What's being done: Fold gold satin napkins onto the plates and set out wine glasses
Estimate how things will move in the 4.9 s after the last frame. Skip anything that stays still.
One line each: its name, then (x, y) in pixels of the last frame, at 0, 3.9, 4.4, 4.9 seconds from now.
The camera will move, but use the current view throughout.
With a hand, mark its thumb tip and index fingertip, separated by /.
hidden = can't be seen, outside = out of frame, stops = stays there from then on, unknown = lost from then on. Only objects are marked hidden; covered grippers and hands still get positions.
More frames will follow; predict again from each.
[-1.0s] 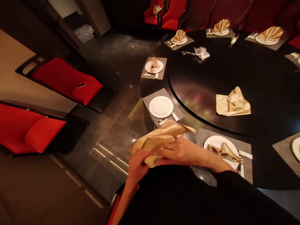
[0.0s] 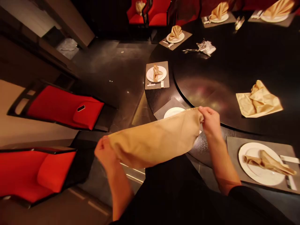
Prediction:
gold satin napkin: (155, 141) (201, 76) (197, 83) (195, 87)
right hand: (198, 109)/(199, 116) (204, 88)/(205, 92) (198, 95)/(199, 99) (194, 98)/(196, 101)

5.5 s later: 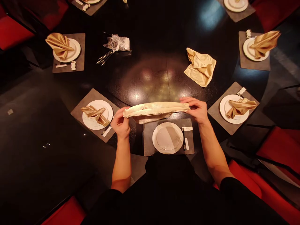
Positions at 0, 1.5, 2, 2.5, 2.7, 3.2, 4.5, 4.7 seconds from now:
gold satin napkin: (156, 111) (159, 114) (161, 120) (164, 116) (165, 92) (163, 102) stops
left hand: (129, 115)/(127, 113) (149, 122)/(146, 122) (143, 124)/(142, 124) (136, 113)/(134, 112) (142, 93)/(140, 92) (150, 105)/(150, 102) (155, 105)/(156, 105) (155, 107)/(157, 107)
right hand: (181, 111)/(184, 108) (170, 119)/(172, 118) (177, 122)/(180, 119) (188, 115)/(192, 112) (184, 94)/(190, 90) (174, 105)/(177, 102) (174, 106)/(170, 104) (174, 106)/(171, 104)

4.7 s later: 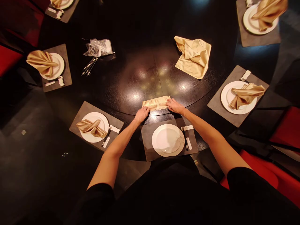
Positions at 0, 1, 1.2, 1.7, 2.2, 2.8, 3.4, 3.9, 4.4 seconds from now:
gold satin napkin: (156, 103) (160, 106) (160, 108) (159, 114) (158, 109) (156, 112) (158, 112) (164, 146) (189, 163)
left hand: (148, 112)/(150, 111) (158, 119)/(157, 109) (159, 118)/(156, 108) (156, 114)/(156, 109) (154, 111)/(151, 104) (155, 110)/(157, 112) (159, 116)/(156, 110) (167, 151)/(171, 148) (188, 173)/(179, 165)
right hand: (169, 108)/(166, 106) (156, 93)/(159, 94) (157, 98)/(158, 97) (159, 119)/(157, 118) (163, 110)/(160, 110) (159, 108)/(159, 106) (161, 108)/(160, 108) (171, 149)/(168, 136) (191, 168)/(188, 157)

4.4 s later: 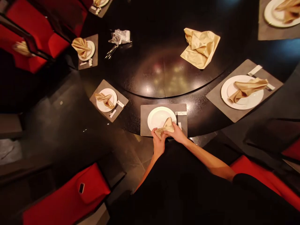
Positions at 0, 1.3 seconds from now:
gold satin napkin: (165, 128) (165, 121)
left hand: (160, 132)/(157, 129) (167, 120)/(163, 116)
right hand: (165, 131)/(167, 126) (192, 133)/(191, 133)

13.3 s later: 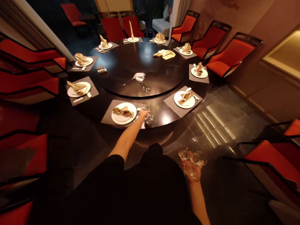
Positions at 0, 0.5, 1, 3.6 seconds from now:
clear wine glass: (146, 109) (143, 104) (142, 101) (142, 101)
clear wine glass: (149, 118) hidden hidden (215, 47)
bunch of wine glasses: (192, 162) (195, 113) (202, 99) (242, 53)
right hand: (200, 158)/(190, 153) (200, 109)/(191, 109) (207, 94)/(199, 95) (240, 50)/(234, 52)

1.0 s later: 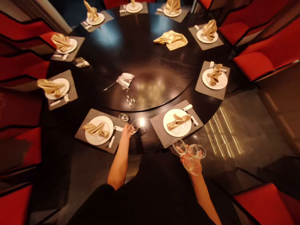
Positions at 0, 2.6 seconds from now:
bunch of wine glasses: (190, 156) outside
right hand: (200, 149)/(188, 145) outside/(291, 61)

